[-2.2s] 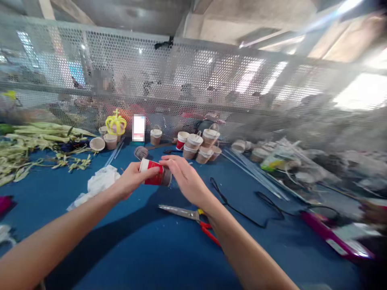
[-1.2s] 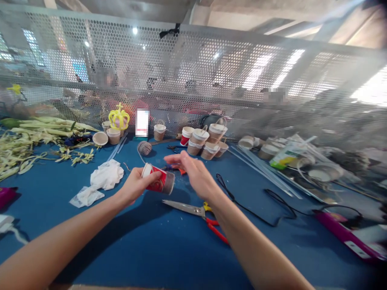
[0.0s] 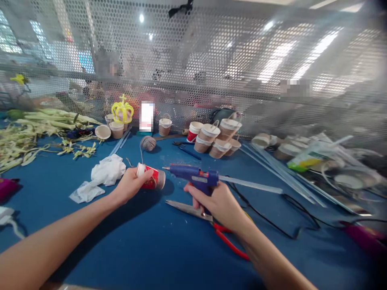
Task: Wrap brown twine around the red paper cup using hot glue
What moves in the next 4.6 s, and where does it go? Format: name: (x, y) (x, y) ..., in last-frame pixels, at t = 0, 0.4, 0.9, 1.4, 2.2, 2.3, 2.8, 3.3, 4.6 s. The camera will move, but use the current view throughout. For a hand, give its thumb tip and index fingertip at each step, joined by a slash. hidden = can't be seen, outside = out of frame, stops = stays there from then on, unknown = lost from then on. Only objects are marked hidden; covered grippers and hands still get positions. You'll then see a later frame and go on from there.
blue hot glue gun: (197, 176) (191, 188) (191, 188) (190, 187) (190, 188) (191, 189) (191, 192) (190, 193) (189, 184)
right hand: (186, 186)/(188, 193) (182, 195)/(192, 209) (182, 197)/(195, 216) (180, 195)/(189, 207) (182, 197)/(191, 215) (182, 199)/(186, 212) (184, 202)/(185, 212) (186, 206)/(184, 204) (182, 191)/(188, 205)

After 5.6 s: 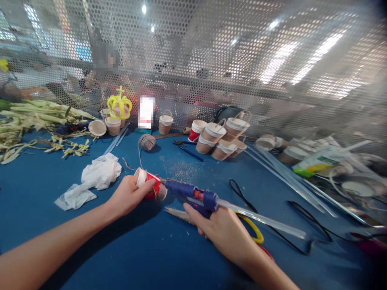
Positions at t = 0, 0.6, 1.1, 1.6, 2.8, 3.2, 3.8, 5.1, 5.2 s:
red paper cup: (152, 185) (151, 185) (150, 184) (151, 184) (151, 186) (151, 186) (150, 184) (164, 191) (165, 195)
blue hot glue gun: (193, 195) (194, 197) (191, 203) (192, 201) (192, 191) (193, 192) (190, 201) (182, 161) (181, 163)
left hand: (155, 179)/(154, 191) (155, 179)/(158, 189) (153, 177)/(153, 190) (154, 177)/(156, 189) (153, 183)/(150, 195) (154, 181)/(154, 191) (153, 178)/(155, 189) (167, 204)/(157, 210) (168, 210)/(161, 214)
right hand: (187, 202)/(191, 216) (188, 208)/(189, 221) (186, 207)/(182, 213) (188, 206)/(184, 212) (183, 200)/(197, 221) (185, 202)/(192, 215) (184, 209)/(187, 215) (184, 167)/(184, 165) (185, 166)/(186, 165)

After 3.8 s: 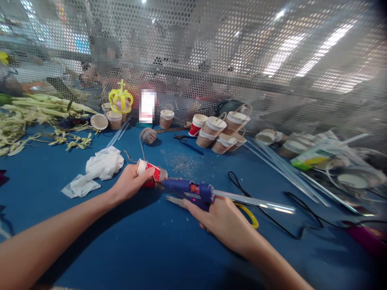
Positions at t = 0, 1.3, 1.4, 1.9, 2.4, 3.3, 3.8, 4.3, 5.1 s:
red paper cup: (152, 175) (166, 180) (167, 183) (167, 191) (165, 190) (163, 190) (166, 194) stops
blue hot glue gun: (191, 189) (183, 154) (182, 156) hidden hidden (176, 164) stops
brown twine strand: (143, 150) (143, 150) (143, 150) (162, 162) (163, 166) (181, 157) (183, 159) (179, 157) (167, 163)
left hand: (155, 169)/(157, 179) (169, 191)/(160, 197) (170, 196)/(163, 201) (167, 197)/(157, 208) (166, 187)/(161, 199) (167, 182)/(165, 186) (170, 190)/(168, 196) (168, 192)/(167, 200) (166, 198)/(161, 211)
right hand: (185, 197)/(188, 202) (185, 160)/(185, 158) (186, 159)/(186, 158) (167, 165)/(166, 168) (172, 154)/(171, 166) (181, 153)/(183, 159) (181, 151)/(184, 159) (178, 154)/(180, 163) (167, 168)/(171, 176)

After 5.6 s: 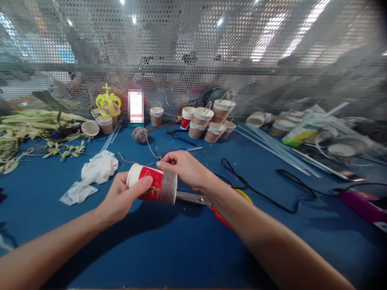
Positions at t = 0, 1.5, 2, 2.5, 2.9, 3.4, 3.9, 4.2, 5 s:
red paper cup: (153, 184) (148, 173) (146, 180) (146, 179) (144, 172) (148, 178) (148, 177) (145, 172) (144, 170)
blue hot glue gun: (164, 158) (164, 158) (164, 158) (164, 158) (164, 158) (164, 158) (164, 158) (176, 155) (181, 163)
brown twine strand: (157, 159) (140, 149) stops
left hand: (153, 177)/(157, 174) (148, 163)/(154, 169) (150, 163)/(145, 177) (154, 171)/(150, 174) (150, 165)/(147, 169) (154, 171)/(149, 178) (151, 165)/(147, 175) (148, 161)/(145, 170) (145, 158)/(144, 169)
right hand: (156, 164)/(161, 170) (165, 173)/(172, 179) (157, 190)/(166, 197) (158, 190)/(165, 195) (176, 157)/(177, 165) (143, 153)/(137, 170) (184, 140)/(188, 150) (181, 160)/(190, 164) (181, 174)/(181, 178)

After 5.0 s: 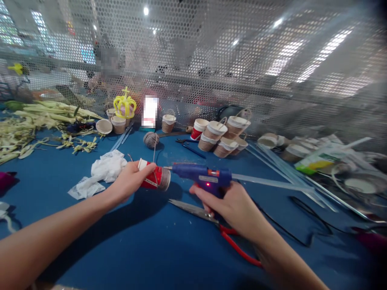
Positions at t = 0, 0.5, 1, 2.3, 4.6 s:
blue hot glue gun: (203, 176) (192, 194) (188, 196) (196, 190) (202, 184)
right hand: (193, 186)/(192, 190) (187, 198)/(187, 200) (189, 202)/(185, 200) (191, 196)/(193, 200) (196, 191)/(189, 196)

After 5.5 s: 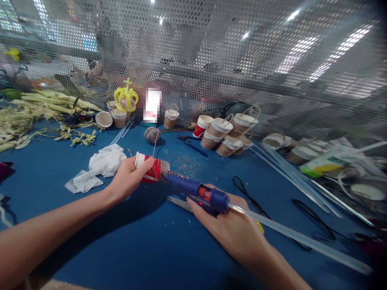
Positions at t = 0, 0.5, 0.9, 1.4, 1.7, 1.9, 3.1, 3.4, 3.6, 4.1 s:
red paper cup: (152, 168) (152, 167) (153, 167) (155, 172) (156, 173) (155, 172) (155, 170) (157, 171) stops
blue hot glue gun: (200, 193) (196, 196) (202, 191) (207, 187) (208, 184) (207, 186) (209, 180) (218, 155) (204, 154) (187, 157)
left hand: (156, 158)/(156, 169) (154, 156)/(152, 169) (157, 160)/(156, 174) (160, 168)/(163, 175) (159, 173)/(160, 181) (160, 169)/(162, 175) (157, 162)/(156, 172) (158, 167)/(155, 179) (160, 171)/(154, 181) (162, 171)/(151, 182)
right hand: (194, 197)/(193, 205) (192, 201)/(189, 205) (197, 197)/(193, 201) (203, 191)/(194, 193) (209, 196)/(190, 193) (205, 195)/(191, 193) (201, 188)/(200, 200) (207, 164)/(209, 168) (199, 156)/(197, 164) (190, 159)/(191, 158)

